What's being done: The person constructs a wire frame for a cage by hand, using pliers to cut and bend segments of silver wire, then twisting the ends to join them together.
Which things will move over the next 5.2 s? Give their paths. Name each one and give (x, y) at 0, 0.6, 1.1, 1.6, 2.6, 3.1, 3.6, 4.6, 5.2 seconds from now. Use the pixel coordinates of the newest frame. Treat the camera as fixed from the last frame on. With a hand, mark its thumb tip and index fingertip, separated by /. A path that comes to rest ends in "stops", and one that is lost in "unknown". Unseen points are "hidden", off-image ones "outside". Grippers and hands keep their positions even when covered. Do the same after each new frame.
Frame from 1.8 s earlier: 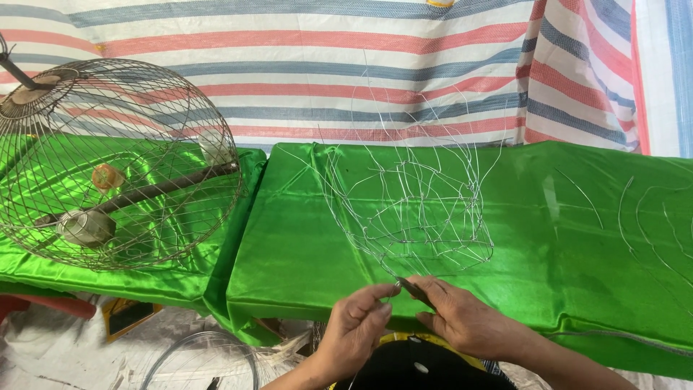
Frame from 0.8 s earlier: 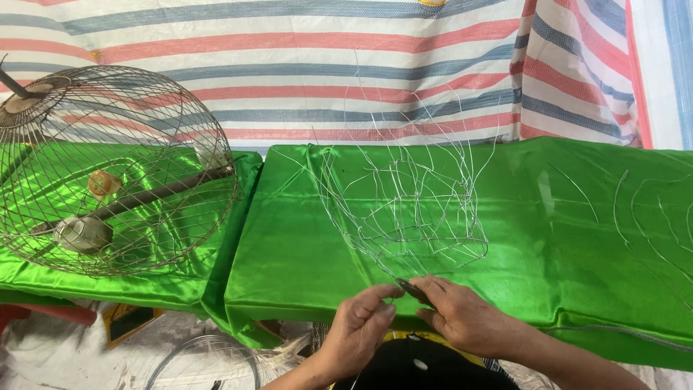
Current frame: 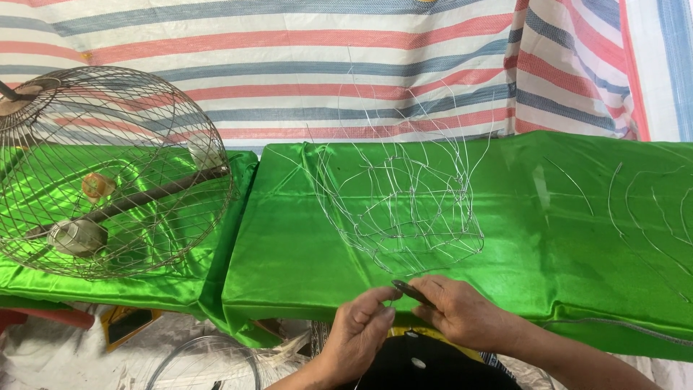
red-handled pliers: (415, 294) (400, 300) (405, 291) stops
length of silver wire: (365, 366) (362, 350) (361, 345) (354, 343) (248, 270) (209, 231) (171, 302) (415, 345) (427, 351)
left hand: (390, 310)/(406, 300) (376, 309)/(381, 288) (370, 309)/(378, 290) (362, 293)/(369, 273) (200, 204)/(176, 171) outside outside (288, 275)/(298, 259) (324, 290)/(339, 279)
right hand: (417, 315)/(407, 299) (413, 322)/(403, 291) (405, 309)/(401, 276) (406, 311)/(399, 278) (348, 389)/(308, 333) (338, 350)/(335, 353) (355, 301)/(350, 302) (441, 261)/(443, 239) (435, 282)/(420, 257)

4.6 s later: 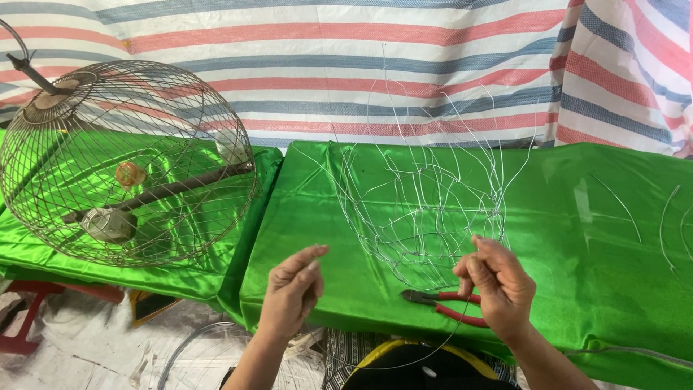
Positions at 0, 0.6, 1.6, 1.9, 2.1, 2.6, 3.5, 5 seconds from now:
length of silver wire: (439, 349) (451, 356) (458, 373) (458, 373) (458, 375) (458, 377) (454, 379) (427, 365)
left hand: (312, 265)/(322, 250) (347, 283)/(363, 274) (380, 298)/(398, 280) (382, 298)/(399, 278) (383, 295)/(398, 274) (386, 293)/(395, 269) (391, 291)/(401, 272) (399, 284)/(403, 270)
right hand: (473, 265)/(477, 241) (463, 285)/(449, 258) (437, 306)/(406, 281) (439, 304)/(407, 281) (439, 302)/(405, 276) (436, 300)/(405, 269) (415, 302)/(398, 272) (404, 295)/(400, 278)

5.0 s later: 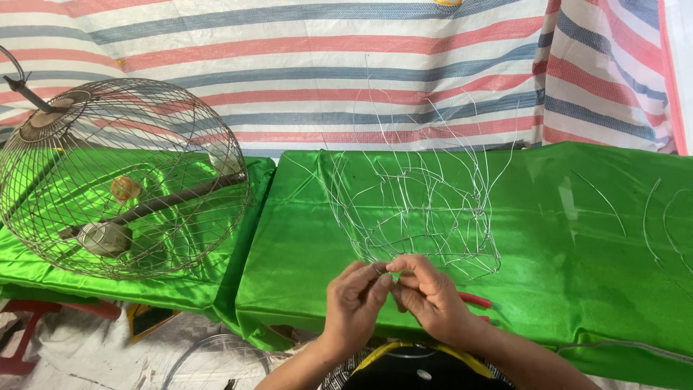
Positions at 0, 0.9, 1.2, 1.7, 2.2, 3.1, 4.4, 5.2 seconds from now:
red-handled pliers: (468, 300) (420, 296) (428, 301) (432, 301) (491, 311) (516, 256) (521, 214) (527, 224)
silver wire cage frame: (417, 214) (417, 214) (417, 214) (417, 214) (417, 214) (414, 211) (416, 193) (407, 190)
length of silver wire: (417, 356) (383, 313) (393, 303) (375, 291) (361, 255) (429, 297) (424, 279) (426, 276)
left hand: (388, 280)/(392, 267) (349, 281)/(357, 289) (337, 273)/(346, 276) (333, 278)/(341, 284) (307, 258)/(313, 263) (367, 260)/(376, 258) (354, 204)/(362, 199) (336, 195)/(346, 192)
right hand: (393, 291)/(389, 274) (430, 312)/(427, 306) (440, 327)/(436, 301) (444, 313)/(445, 312) (506, 312)/(487, 301) (487, 271)/(514, 259) (488, 212)/(514, 214) (512, 244)/(530, 232)

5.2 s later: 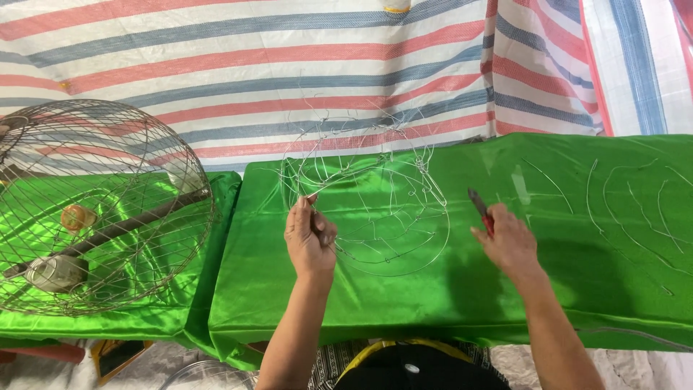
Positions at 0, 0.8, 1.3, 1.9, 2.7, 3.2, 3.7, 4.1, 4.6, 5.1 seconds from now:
red-handled pliers: (484, 214) (500, 270) (500, 270) (500, 270) (500, 270) (500, 270) (500, 270) (500, 270) (500, 270) (460, 233)
silver wire cage frame: (370, 193) (372, 190) (374, 194) (377, 195) (377, 199) (381, 199) (376, 210) (371, 216) (355, 223) (357, 220)
length of silver wire: (395, 274) (398, 275) (387, 163) (386, 155) (383, 163) (384, 169) (382, 208) (387, 239) (403, 301) (406, 298)
left hand: (300, 204)/(311, 200) (309, 202)/(318, 195) (311, 204)/(324, 196) (312, 204)/(325, 195) (311, 210)/(326, 204) (312, 211)/(324, 210) (317, 228)/(330, 227) (325, 248)/(335, 242) (325, 284)/(338, 282) (338, 305)/(352, 301)
right hand: (475, 235)/(489, 222) (448, 234)/(457, 203) (463, 208)/(456, 204) (460, 204)/(461, 189) (457, 206)/(456, 188) (457, 207)/(457, 188) (444, 243)/(443, 224) (439, 269)/(435, 251) (434, 267)/(430, 252) (492, 251)/(500, 248)

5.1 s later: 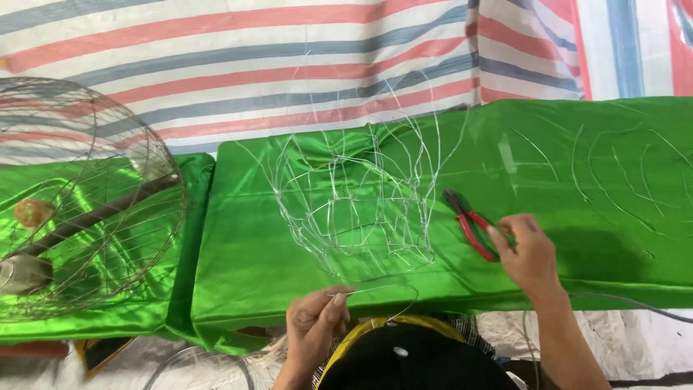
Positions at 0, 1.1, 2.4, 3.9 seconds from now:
red-handled pliers: (472, 224) (445, 286) (352, 351) (363, 353)
length of silver wire: (409, 288) (362, 306) (277, 264) (296, 250)
left hand: (338, 298)/(353, 293) (322, 311)/(334, 319) (315, 310)/(311, 297) (320, 336)/(322, 316)
right hand: (493, 233)/(501, 228) (479, 297)/(470, 279) (370, 354)/(366, 349) (388, 356)/(361, 378)

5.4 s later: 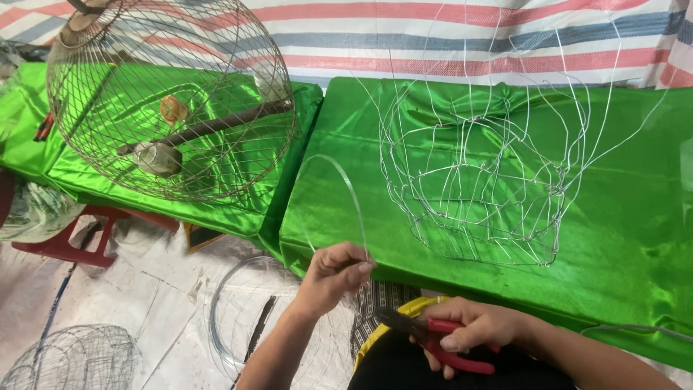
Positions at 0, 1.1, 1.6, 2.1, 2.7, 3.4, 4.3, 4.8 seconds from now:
red-handled pliers: (428, 334) (432, 321) (437, 326) (437, 340) (444, 349) (451, 316) (445, 275) (441, 279)
length of silver wire: (330, 160) (314, 158) (328, 145) (360, 137) (417, 146) (368, 199) (355, 183) (355, 178)
left hand: (366, 269)/(367, 272) (384, 283)/(388, 282) (392, 289)/(393, 291) (399, 309)/(399, 309) (410, 325)/(401, 328) (376, 253)/(381, 256) (395, 263)/(401, 257) (397, 266)/(402, 259)
right hand: (445, 347)/(417, 344) (447, 334)/(410, 305) (447, 337)/(417, 324) (450, 348)/(420, 344) (459, 343)/(434, 364) (458, 320)/(427, 297) (467, 290)/(443, 255) (460, 294)/(443, 261)

